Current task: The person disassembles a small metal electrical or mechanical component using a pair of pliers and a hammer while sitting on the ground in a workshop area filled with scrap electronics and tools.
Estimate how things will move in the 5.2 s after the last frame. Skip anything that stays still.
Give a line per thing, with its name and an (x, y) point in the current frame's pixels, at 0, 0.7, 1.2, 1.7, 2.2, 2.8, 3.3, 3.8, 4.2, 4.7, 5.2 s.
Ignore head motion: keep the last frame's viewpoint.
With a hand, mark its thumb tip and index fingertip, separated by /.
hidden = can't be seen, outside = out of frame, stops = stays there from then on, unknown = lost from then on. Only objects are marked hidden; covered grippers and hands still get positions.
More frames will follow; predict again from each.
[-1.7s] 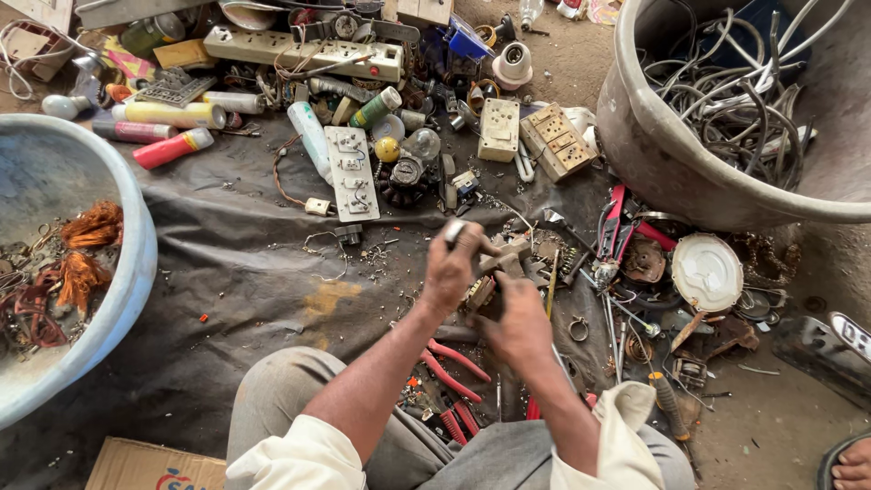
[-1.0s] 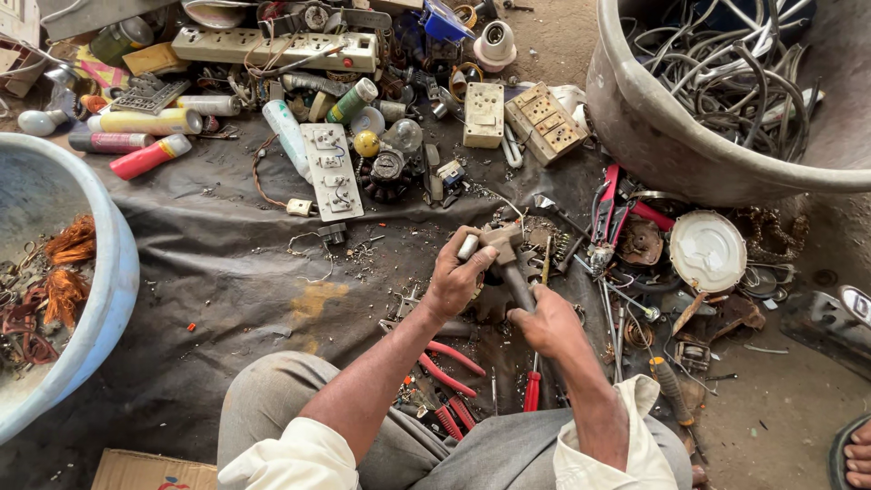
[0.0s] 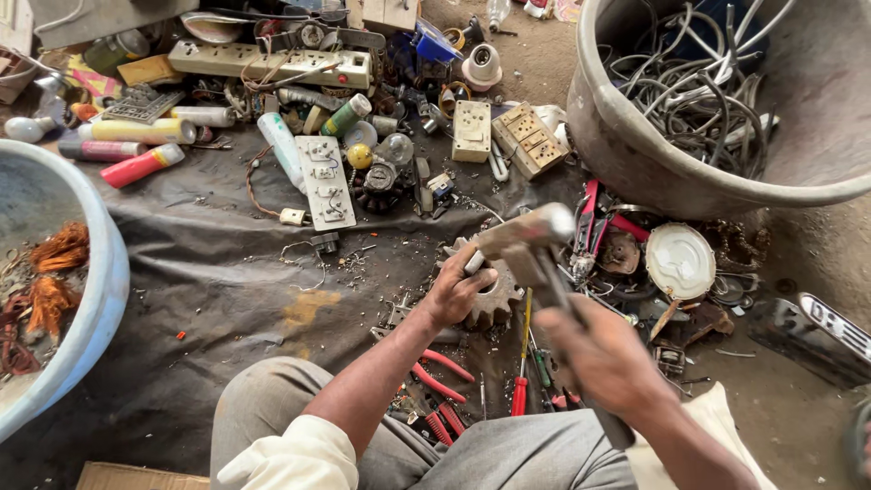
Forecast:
steel hammer: (551, 286) (542, 290) (545, 290) (556, 300) (547, 290) (545, 312) stops
flat steel chisel: (475, 263) (476, 272) (477, 282) (504, 280) (436, 232) (314, 260) (389, 267) (406, 264) (433, 244) (432, 315) (421, 312)
heavy toothed metal gear: (490, 286) (490, 286) (490, 286) (490, 286) (490, 286) (449, 307) (407, 380) (389, 358) (436, 322) (439, 352) (438, 364)
small metal component: hidden hidden hidden hidden hidden (356, 282) (422, 300) (429, 278) (461, 260) hidden hidden
left hand: (492, 273)/(499, 241) (496, 286)/(496, 264) (497, 295)/(495, 267) (508, 295)/(513, 273) (456, 231)/(457, 245) (341, 257)/(352, 278) (409, 268)/(423, 280) (426, 274)/(430, 273) (458, 270)/(451, 261) (452, 323)/(448, 310) (448, 315)/(443, 322)
right hand: (538, 316)/(547, 331) (529, 313)/(542, 327) (544, 325)/(558, 340) (545, 316)/(534, 323) (528, 294)/(528, 299) (431, 302)/(476, 274) (409, 358)/(430, 337) (404, 340)/(415, 320) (459, 303)/(478, 284) (464, 333)/(471, 313) (438, 352)/(452, 335)

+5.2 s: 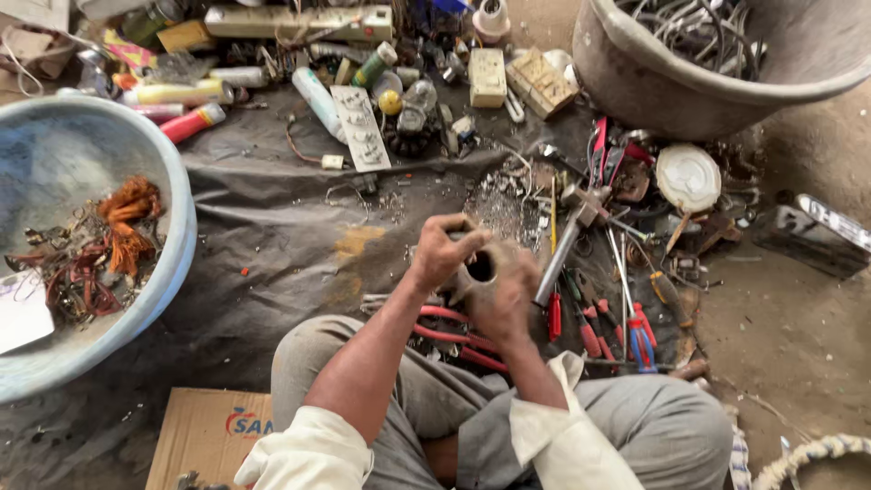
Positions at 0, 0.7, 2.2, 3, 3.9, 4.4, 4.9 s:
steel hammer: (572, 234) (572, 234) (572, 234) (572, 234) (610, 246) (545, 293) (538, 287)
flat steel chisel: (460, 234) (484, 240) (492, 260) (497, 258) (493, 257) (482, 254) (479, 257)
left hand: (486, 233)/(480, 242) (511, 241)/(510, 246) (452, 263)/(465, 253) (486, 264)/(499, 254) (471, 268)/(483, 253) (469, 267)/(481, 255) (482, 258)/(484, 256)
right hand: (474, 277)/(486, 261) (464, 278)/(483, 244) (479, 271)/(484, 255) (496, 272)/(494, 267) (584, 282)/(576, 276) (548, 326)/(561, 298) (538, 317)/(560, 284)

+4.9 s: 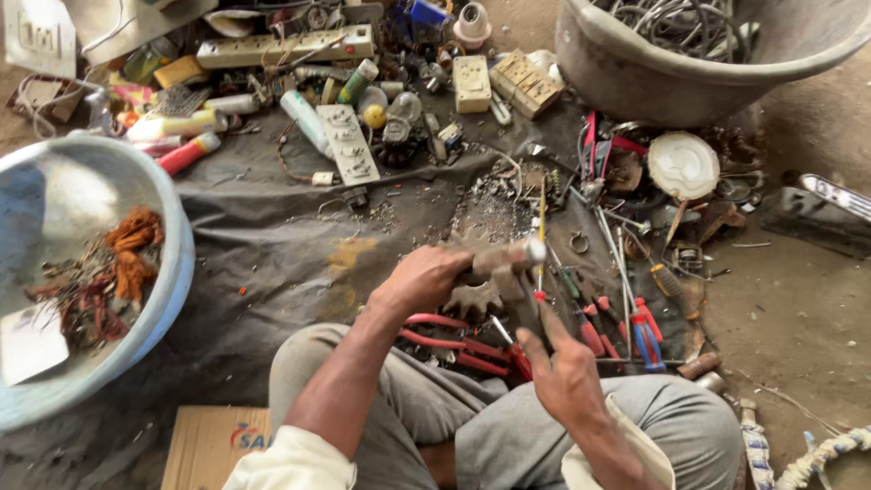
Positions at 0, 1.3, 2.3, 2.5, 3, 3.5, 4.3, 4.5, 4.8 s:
steel hammer: (523, 299) (531, 303) (501, 236) (488, 247) (496, 258) (486, 256) (643, 219) (489, 263) (697, 191)
flat steel chisel: (465, 272) (459, 233) (456, 247) (448, 247) (441, 254) (441, 250) (449, 249) (443, 253) (447, 256)
left hand: (469, 273)/(470, 271) (468, 243)/(464, 211) (466, 264)/(459, 237) (460, 263)/(456, 235) (451, 265)/(450, 239) (454, 261)/(453, 228) (460, 265)/(451, 243) (460, 268)/(455, 241) (459, 271)/(450, 248)
right hand: (522, 331)/(543, 296) (525, 324)/(519, 313) (503, 277)/(516, 227) (494, 287)/(508, 238) (508, 284)/(514, 241) (499, 290)/(506, 243) (569, 304)/(577, 294) (496, 307)/(512, 265) (555, 290)/(572, 241)

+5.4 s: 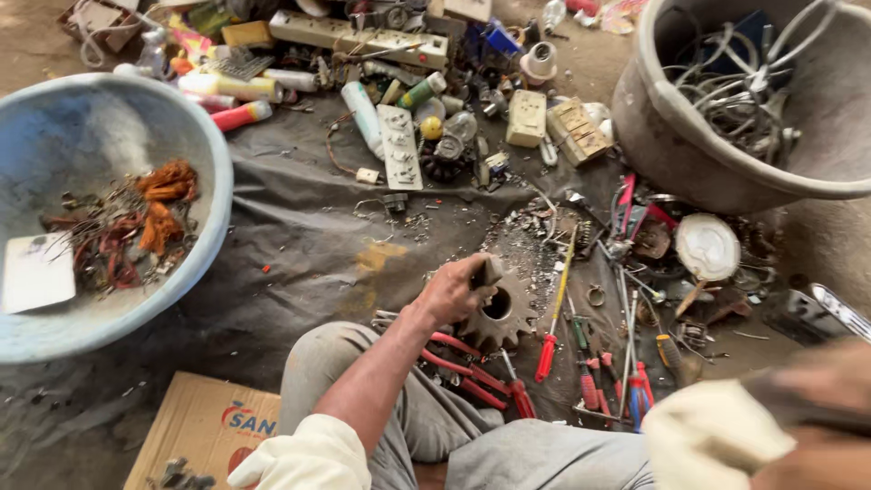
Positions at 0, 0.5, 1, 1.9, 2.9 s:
steel hammer: (810, 406) (782, 313) (726, 241) (525, 302) (563, 298)
flat steel chisel: (486, 274) (478, 270) (473, 274) (469, 283) (445, 248)
left hand: (493, 293)/(490, 269) (484, 287)/(487, 264) (482, 291)/(480, 266) (481, 291)/(482, 270) (462, 256)/(463, 241)
right hand: (622, 306)/(637, 285) (599, 309)/(616, 287) (608, 319)/(618, 301) (526, 346)/(544, 310) (542, 345)/(545, 324)

